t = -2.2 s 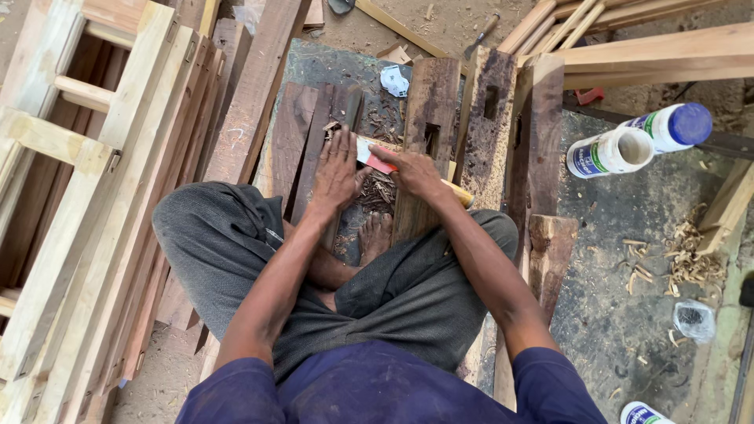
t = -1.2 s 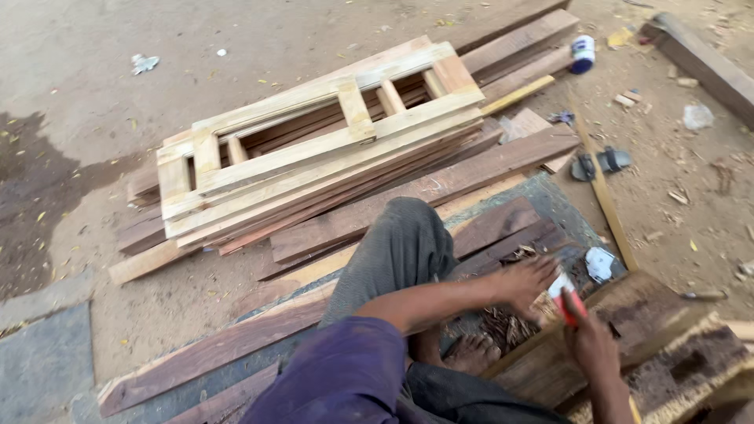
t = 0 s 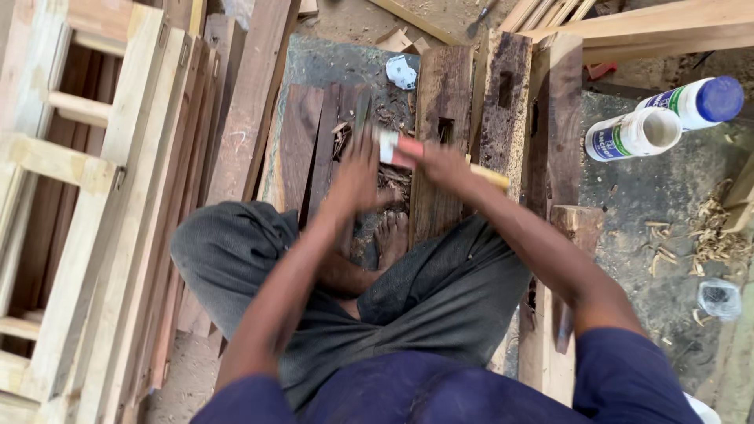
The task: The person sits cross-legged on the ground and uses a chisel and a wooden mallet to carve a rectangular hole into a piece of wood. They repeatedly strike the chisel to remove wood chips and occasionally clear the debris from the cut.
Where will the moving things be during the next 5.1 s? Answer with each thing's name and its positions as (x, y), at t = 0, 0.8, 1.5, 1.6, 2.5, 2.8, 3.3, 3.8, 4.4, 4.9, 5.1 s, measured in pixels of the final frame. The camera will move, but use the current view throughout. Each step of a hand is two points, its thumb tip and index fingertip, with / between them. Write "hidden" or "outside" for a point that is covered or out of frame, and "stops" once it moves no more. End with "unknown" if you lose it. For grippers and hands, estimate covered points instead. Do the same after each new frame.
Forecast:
wide orange chisel with wooden handle: (436, 161) (434, 177) (437, 145) (439, 137) (440, 188) (437, 144) (441, 137) (432, 155) (437, 150) (437, 172) (441, 138)
left hand: (400, 194)/(372, 134) (401, 212)/(372, 157) (403, 174)/(377, 111) (405, 167)/(379, 102) (414, 221)/(377, 167) (406, 172)/(377, 111) (404, 168)/(381, 102) (400, 188)/(373, 128) (405, 179)/(377, 117) (409, 209)/(374, 154) (405, 165)/(383, 102)
right hand: (414, 158)/(391, 149) (410, 176)/(383, 166) (424, 150)/(394, 128) (422, 136)/(395, 116) (422, 186)/(394, 177) (418, 142)/(395, 127) (423, 137)/(399, 118) (413, 155)/(395, 138) (421, 148)/(398, 127) (419, 175)/(394, 165) (426, 132)/(397, 115)

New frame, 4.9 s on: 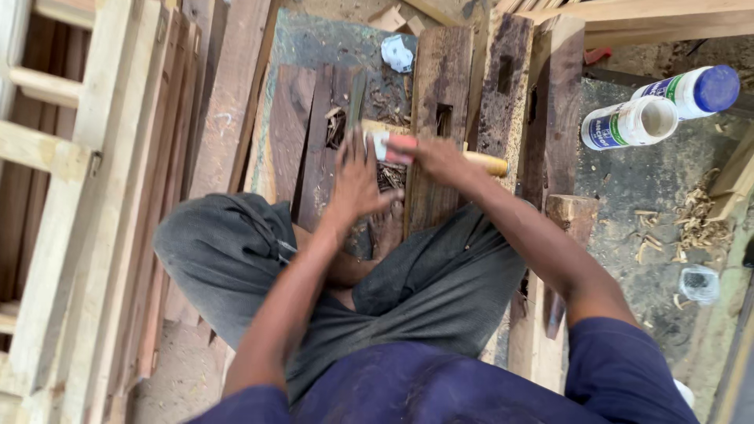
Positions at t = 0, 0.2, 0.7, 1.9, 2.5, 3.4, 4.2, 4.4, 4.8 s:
wide orange chisel with wooden handle: (431, 154) (435, 118) (432, 122) (435, 117) (436, 112) (435, 179) (438, 136) (440, 149) (444, 164)
left hand: (403, 192)/(366, 135) (398, 147)/(375, 79) (401, 152)/(370, 87) (400, 149)/(374, 76) (402, 143)/(374, 79) (404, 205)/(370, 150) (403, 175)/(377, 114) (404, 176)/(383, 116) (398, 182)/(362, 133)
right hand: (412, 157)/(386, 146) (420, 111)/(390, 93) (417, 120)/(392, 107) (418, 115)/(392, 96) (417, 111)/(390, 94) (410, 168)/(387, 156) (420, 145)/(399, 127) (419, 146)/(400, 136) (432, 161)/(410, 136)

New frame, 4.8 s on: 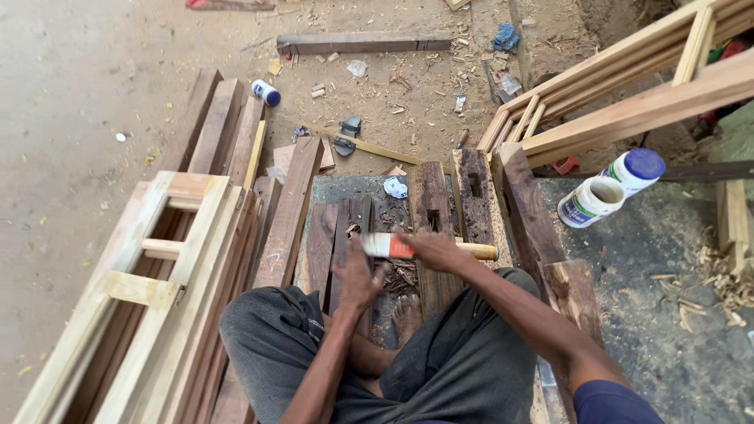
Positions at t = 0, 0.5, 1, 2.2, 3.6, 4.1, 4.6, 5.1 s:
wide orange chisel with wooden handle: (424, 247) (423, 246) (421, 245) (419, 248) (421, 254) (416, 259) (406, 241) (403, 246)
left hand: (388, 262)/(354, 231) (361, 223)/(345, 191) (340, 207)/(330, 184) (378, 195)/(380, 213) (389, 208)/(383, 197) (372, 202)/(377, 212) (334, 203)/(333, 201) (349, 223)/(341, 226)
right hand: (414, 246)/(394, 232) (418, 233)/(411, 237) (421, 230)/(411, 239) (419, 241)/(405, 253) (417, 248)/(401, 260) (416, 251)/(400, 262) (395, 243)/(393, 219) (387, 254)/(376, 234)

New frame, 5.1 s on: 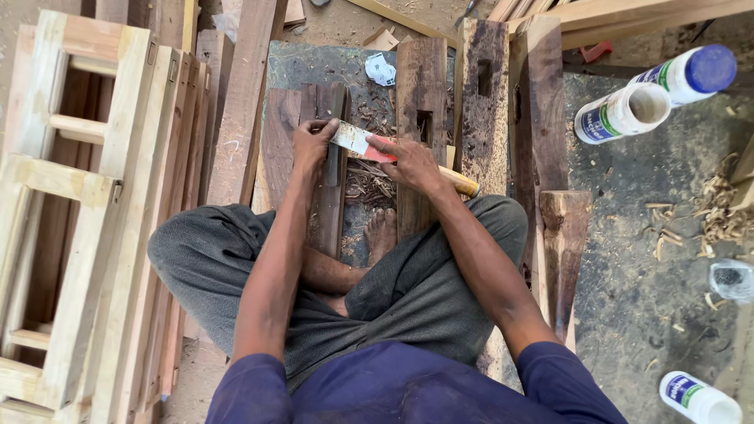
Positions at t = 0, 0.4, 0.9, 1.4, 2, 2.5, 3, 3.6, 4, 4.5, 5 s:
wide orange chisel with wooden handle: (401, 158) (410, 170) (413, 172) (430, 166) (424, 170) (420, 160) (421, 174) (416, 168) (425, 164) (430, 173) (430, 181)
left hand: (335, 122)/(326, 123) (352, 128)/(348, 130) (357, 131)/(350, 134) (364, 138)/(346, 140) (359, 148)/(344, 151) (355, 139)/(333, 142) (356, 169)/(329, 145) (379, 198)/(352, 151) (398, 191)/(361, 136) (398, 201)/(364, 147) (401, 211)/(363, 161)
right hand: (380, 166)/(368, 140) (383, 172)/(369, 138) (378, 173)/(358, 140) (388, 164)/(366, 147) (393, 164)/(363, 149) (388, 168)/(360, 159) (387, 174)/(359, 164) (383, 168)/(360, 154) (391, 161)/(368, 137) (385, 169)/(374, 158) (390, 179)/(366, 165)

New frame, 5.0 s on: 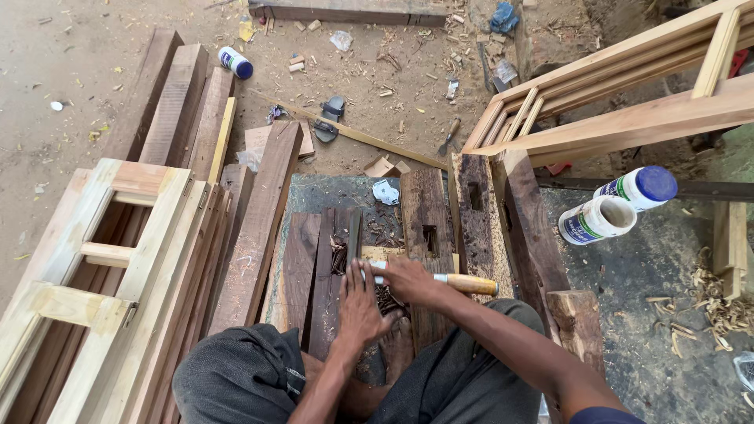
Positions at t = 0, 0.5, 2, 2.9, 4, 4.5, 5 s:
wide orange chisel with wooden handle: (425, 277) (426, 275) (413, 229) (412, 271) (418, 270) (423, 276) (430, 294)
left hand: (403, 308)/(362, 263) (399, 312)/(362, 264) (387, 257)/(353, 211) (396, 305)/(351, 263) (392, 311)/(354, 268) (381, 279)/(358, 259) (423, 239)/(406, 234)
right hand: (388, 277)/(364, 266) (395, 276)/(370, 271) (378, 233)/(362, 221) (377, 276)/(366, 271) (381, 277)/(369, 269) (422, 242)/(403, 238) (439, 253)/(412, 266)

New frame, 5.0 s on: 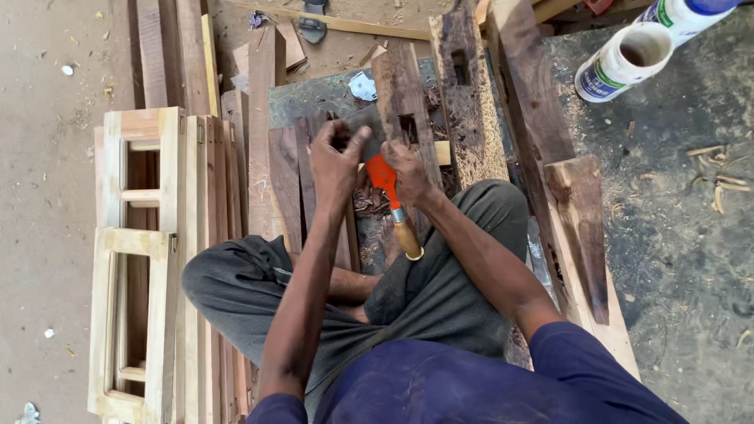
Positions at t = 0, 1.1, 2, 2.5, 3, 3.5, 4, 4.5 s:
wide orange chisel with wooden handle: (386, 185) (387, 191) (375, 185) (356, 182) (373, 176) (400, 158) (401, 173) (398, 147)
left hand: (365, 129)/(353, 127) (356, 136)/(344, 121) (321, 135)/(323, 134) (291, 158)/(292, 159) (317, 158)/(310, 148) (398, 173)/(379, 140) (403, 178)/(378, 172) (383, 167)/(376, 147)
right hand: (390, 142)/(368, 160) (382, 150)/(359, 162) (373, 183)/(362, 165) (405, 214)/(402, 191) (423, 212)/(424, 184) (452, 180)/(446, 151) (448, 161)/(433, 151) (441, 139)/(428, 129)

